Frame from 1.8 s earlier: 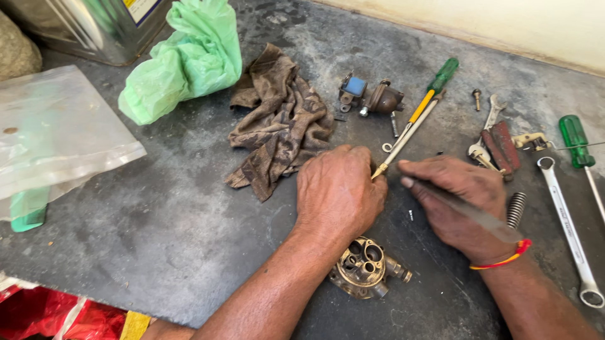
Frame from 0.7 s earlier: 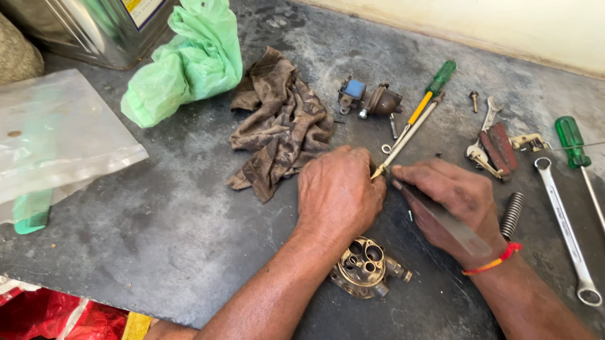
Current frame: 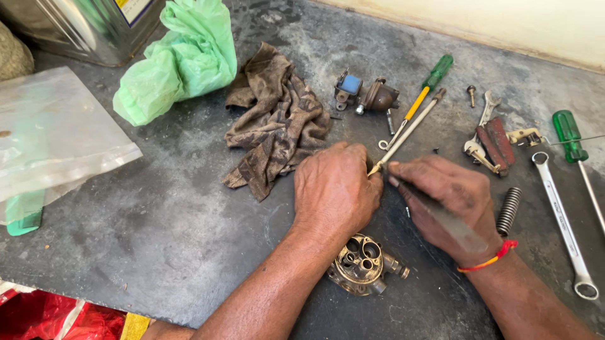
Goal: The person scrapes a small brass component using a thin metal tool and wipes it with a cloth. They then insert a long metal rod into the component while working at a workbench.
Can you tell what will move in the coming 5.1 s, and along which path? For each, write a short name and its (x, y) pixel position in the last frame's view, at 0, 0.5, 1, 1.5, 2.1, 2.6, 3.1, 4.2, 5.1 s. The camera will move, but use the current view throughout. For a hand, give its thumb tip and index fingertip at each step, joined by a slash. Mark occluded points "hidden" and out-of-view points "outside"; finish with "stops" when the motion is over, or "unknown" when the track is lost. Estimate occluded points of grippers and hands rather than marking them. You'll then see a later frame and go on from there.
flat metal hacksaw blade: (442, 216) (436, 219) (449, 218) (438, 217) (436, 212) (450, 216) (440, 218) (446, 116) (448, 115)
right hand: (398, 182)/(395, 167) (395, 185)/(392, 170) (398, 183)/(395, 165) (398, 182)/(393, 167) (399, 181)/(393, 169) (401, 182)/(398, 166) (396, 181)/(393, 169) (394, 153)/(406, 136) (396, 151)/(410, 140)

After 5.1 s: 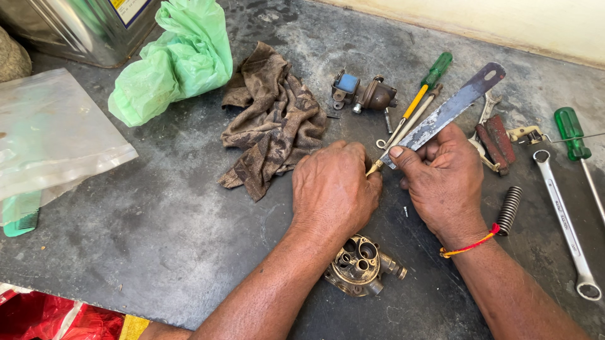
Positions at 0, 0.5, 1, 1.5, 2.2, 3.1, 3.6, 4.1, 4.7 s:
right hand: (394, 149)/(408, 139) (394, 151)/(406, 137) (389, 151)/(401, 132) (389, 154)/(399, 134) (395, 150)/(406, 131) (394, 154)/(403, 134) (395, 155)/(405, 139) (395, 152)/(406, 135) (390, 153)/(398, 131)

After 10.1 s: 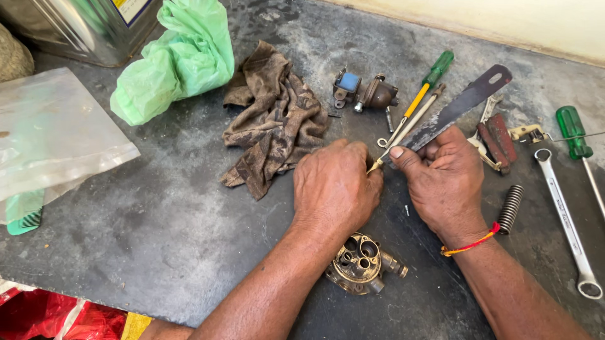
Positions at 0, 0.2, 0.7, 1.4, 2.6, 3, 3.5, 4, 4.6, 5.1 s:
metal rod with brass tip: (404, 131) (404, 131) (404, 133) (384, 161) (383, 157) (383, 156) (381, 158) (382, 155) (375, 166) (373, 166)

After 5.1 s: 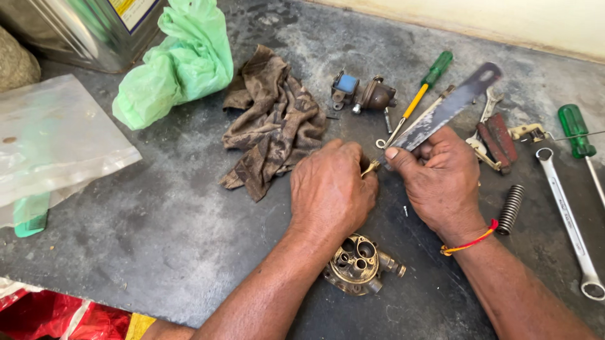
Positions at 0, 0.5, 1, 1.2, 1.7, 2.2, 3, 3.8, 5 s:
flat metal hacksaw blade: (445, 110) (441, 109) (436, 113) (438, 113) (442, 111) (447, 110) (441, 109) (434, 103) (443, 104)
left hand: (369, 175)/(355, 167) (372, 177)/(357, 168) (372, 176)/(359, 167) (374, 175)/(359, 165) (371, 177)/(357, 168) (375, 180)/(360, 164) (371, 171)/(365, 161) stops
right hand: (390, 153)/(398, 139) (387, 152)/(396, 143) (386, 153)/(395, 142) (387, 154)/(397, 146) (389, 155)/(396, 141) (393, 147)/(393, 143) (391, 152)/(395, 149) (388, 149)/(397, 149) (390, 152)/(409, 151)

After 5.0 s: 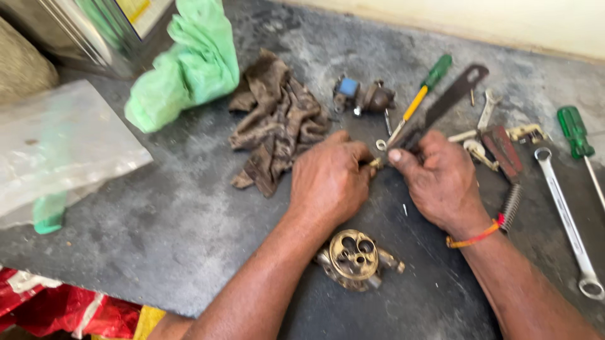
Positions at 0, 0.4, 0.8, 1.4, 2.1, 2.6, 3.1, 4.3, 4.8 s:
right hand: (391, 153)/(409, 153) (395, 153)/(406, 151) (394, 150)/(411, 154) (392, 154)/(405, 151) (390, 153)/(398, 150) (392, 152)/(396, 145) (397, 152)/(404, 150) (387, 156)/(395, 150) (388, 157)/(394, 151)

